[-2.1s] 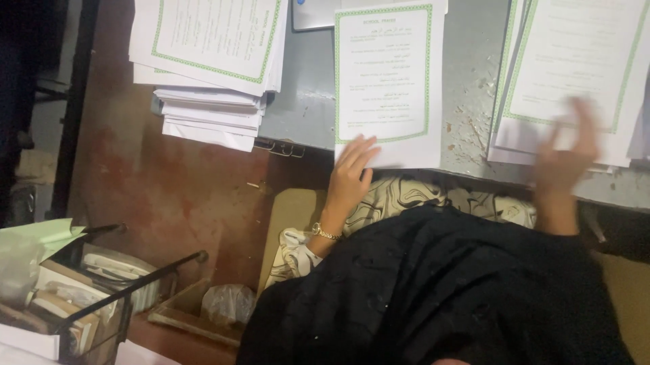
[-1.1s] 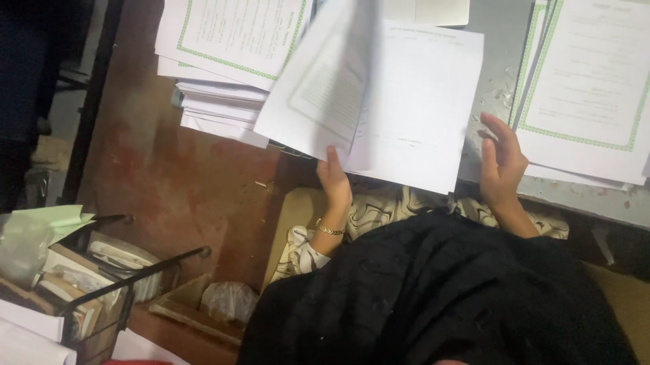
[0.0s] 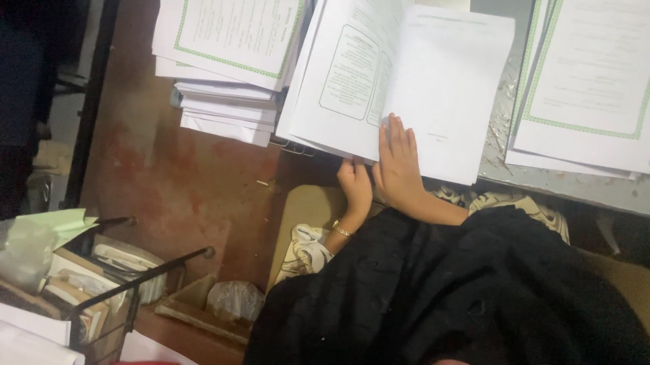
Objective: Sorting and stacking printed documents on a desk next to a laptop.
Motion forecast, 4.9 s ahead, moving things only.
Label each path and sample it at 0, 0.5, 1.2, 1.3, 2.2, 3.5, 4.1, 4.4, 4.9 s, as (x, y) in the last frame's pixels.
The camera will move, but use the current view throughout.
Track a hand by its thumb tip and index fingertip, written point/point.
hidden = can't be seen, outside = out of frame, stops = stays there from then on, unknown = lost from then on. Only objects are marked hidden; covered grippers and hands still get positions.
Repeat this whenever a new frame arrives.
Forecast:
green-bordered printed booklet: (394, 86) (365, 106) (359, 95) (361, 92) (412, 106) (580, 70) hidden hidden hidden
bundle of green-bordered booklets: (589, 79) (589, 79) (589, 79) (589, 79) (589, 79) (606, 76) (626, 67) (523, 94) (494, 128)
left hand: (358, 157)/(359, 149) (319, 147)/(323, 159) (326, 148)/(335, 152) (325, 149)/(335, 147) (373, 159)/(370, 146) (490, 125)/(485, 104) (562, 109)/(554, 110) (498, 135)/(489, 128) (487, 174)/(473, 174)
right hand: (377, 159)/(380, 125) (487, 56)/(480, 69) (432, 58)/(445, 68) (378, 137)/(384, 116) (451, 180)/(454, 166) (616, 141)/(645, 114) (623, 147)/outside (615, 163)/(606, 158) (539, 168)/(543, 156)

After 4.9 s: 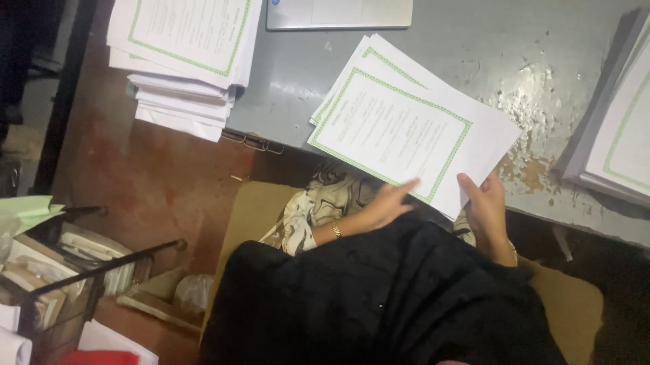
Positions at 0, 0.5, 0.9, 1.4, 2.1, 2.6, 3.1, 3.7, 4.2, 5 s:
bundle of green-bordered booklets: (411, 132) (415, 152) (407, 124) (387, 140) (405, 132) (397, 150) (374, 175) (377, 174) (406, 141) (545, 96)
left hand: (417, 175)/(410, 175) (331, 157)/(331, 141) (321, 121)/(308, 119) (329, 133)/(318, 104) (329, 122)/(327, 119) (335, 128)/(330, 122) (328, 137)/(320, 124) (313, 127)/(319, 120) (350, 151)/(340, 133) (320, 121)/(347, 117)
right hand: (460, 172)/(468, 161) (479, 178)/(484, 167) (485, 138)/(495, 130) (457, 149)/(477, 117) (464, 140)/(486, 128) (442, 150)/(458, 131) (443, 155)/(454, 135) (466, 141)/(456, 134) (442, 197)/(448, 197) (552, 191)/(558, 179)

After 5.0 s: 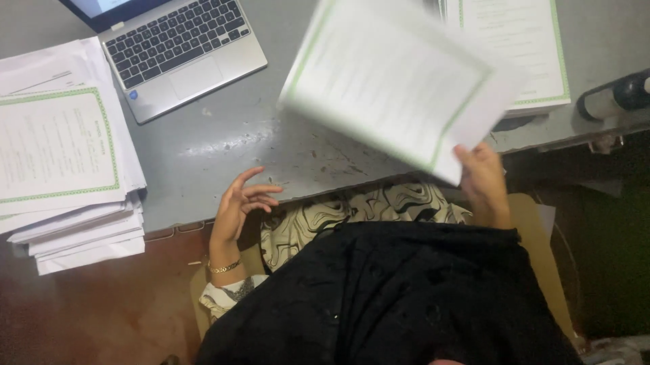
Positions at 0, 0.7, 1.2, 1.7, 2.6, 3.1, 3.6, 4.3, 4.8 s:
bundle of green-bordered booklets: (401, 81) (515, 39) (509, 39) hidden hidden hidden hidden (364, 134) (364, 134)
stack of green-bordered printed sheets: (46, 147) (46, 147) (46, 147) (46, 147) (47, 160) (35, 172) (81, 141) (247, 171) (281, 157)
left hand: (235, 189)/(260, 169) (254, 181)/(266, 168) (262, 181)/(270, 169) (206, 196)/(209, 185) (124, 205)/(95, 198) (128, 204)/(97, 197) (49, 250)/outside (201, 215)/(203, 208) (250, 177)/(249, 178)
right hand: (453, 146)/(452, 133) (500, 95)/(512, 93) (498, 93)/(507, 97) (401, 120)/(409, 105) (94, 110)/(86, 81) (65, 137)/(47, 116) (153, 122)/(155, 114) (366, 111)/(362, 98) (329, 170)/(329, 148)

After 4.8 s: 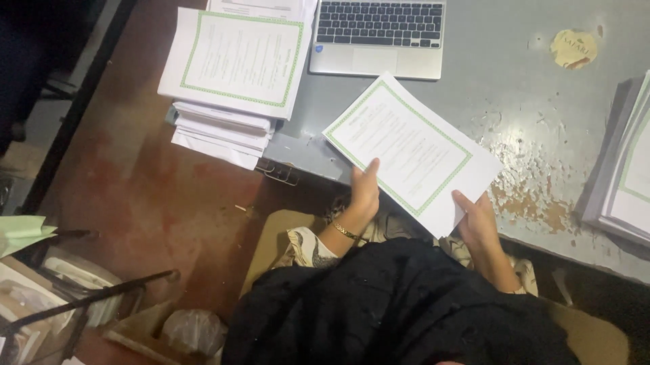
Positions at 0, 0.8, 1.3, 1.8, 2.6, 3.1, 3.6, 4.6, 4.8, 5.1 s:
stack of green-bordered printed sheets: (411, 154) (456, 157) (448, 160) (444, 141) (423, 143) (400, 127) (391, 122) stops
left hand: (371, 156)/(363, 158) (365, 149)/(364, 142) (379, 153)/(370, 141) (374, 151)/(358, 130) (384, 154)/(375, 173) (387, 160)/(386, 152) (383, 153)/(374, 135) (390, 161)/(375, 142) stops
right hand: (462, 186)/(466, 168) (506, 185)/(513, 175) (494, 181)/(504, 177) (477, 180)/(491, 175) (485, 171)/(492, 181) (354, 140)/(353, 121) (361, 134)/(356, 121) (375, 130)/(365, 113) (363, 134)/(359, 120) (360, 133)/(358, 116)

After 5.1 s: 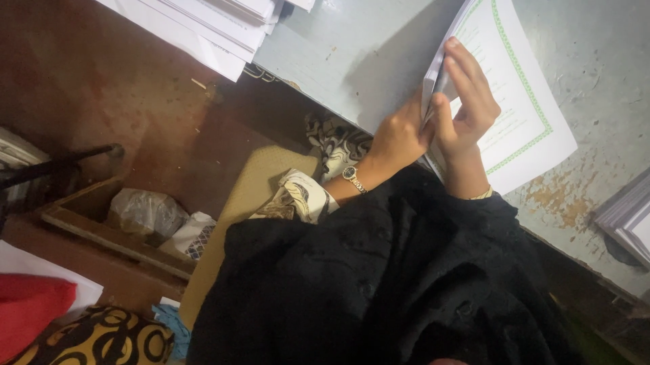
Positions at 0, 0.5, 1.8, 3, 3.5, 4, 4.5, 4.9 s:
stack of green-bordered printed sheets: (496, 96) (496, 96) (509, 96) (546, 144) (545, 147) (497, 148) (465, 167) (534, 166)
left hand: (442, 116)/(430, 81) (442, 117)/(427, 79) (436, 132)/(431, 102) outside outside (381, 88)/(359, 117) (381, 147)/(373, 137) (401, 131)/(414, 118)
right hand: (439, 92)/(445, 59) (431, 94)/(440, 66) (475, 87)/(538, 50) (460, 125)/(482, 99) (461, 128)/(480, 100) (424, 162)/(428, 137) (525, 182)/(580, 162) (583, 188)/(601, 179)

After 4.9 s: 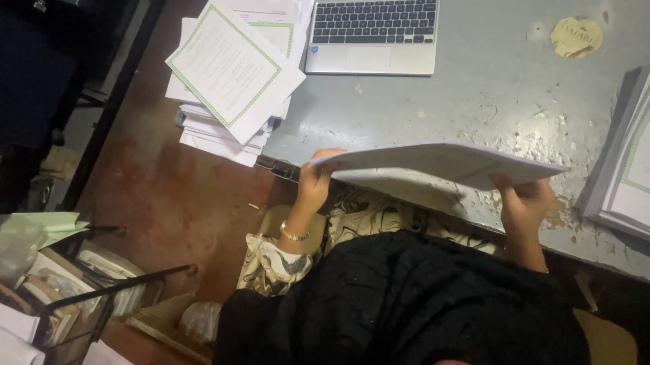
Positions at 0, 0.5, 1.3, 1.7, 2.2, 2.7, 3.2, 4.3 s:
stack of green-bordered printed sheets: (437, 164) (420, 165) (382, 122) (374, 108) (367, 108) (364, 106) (367, 107) (347, 104)
left hand: (335, 162)/(343, 154) (343, 162)/(337, 153) (313, 117)/(306, 97) (363, 137)/(366, 125) (368, 134)/(372, 128) (368, 134)/(372, 127) (369, 134)/(368, 123) (295, 157)/(297, 154)
right hand: (492, 174)/(502, 164) (473, 180)/(476, 176) (432, 166)/(437, 149) (399, 154)/(411, 143) (415, 62)/(422, 42) (413, 56)/(416, 47) (377, 122)/(387, 110) (357, 184)/(356, 155)

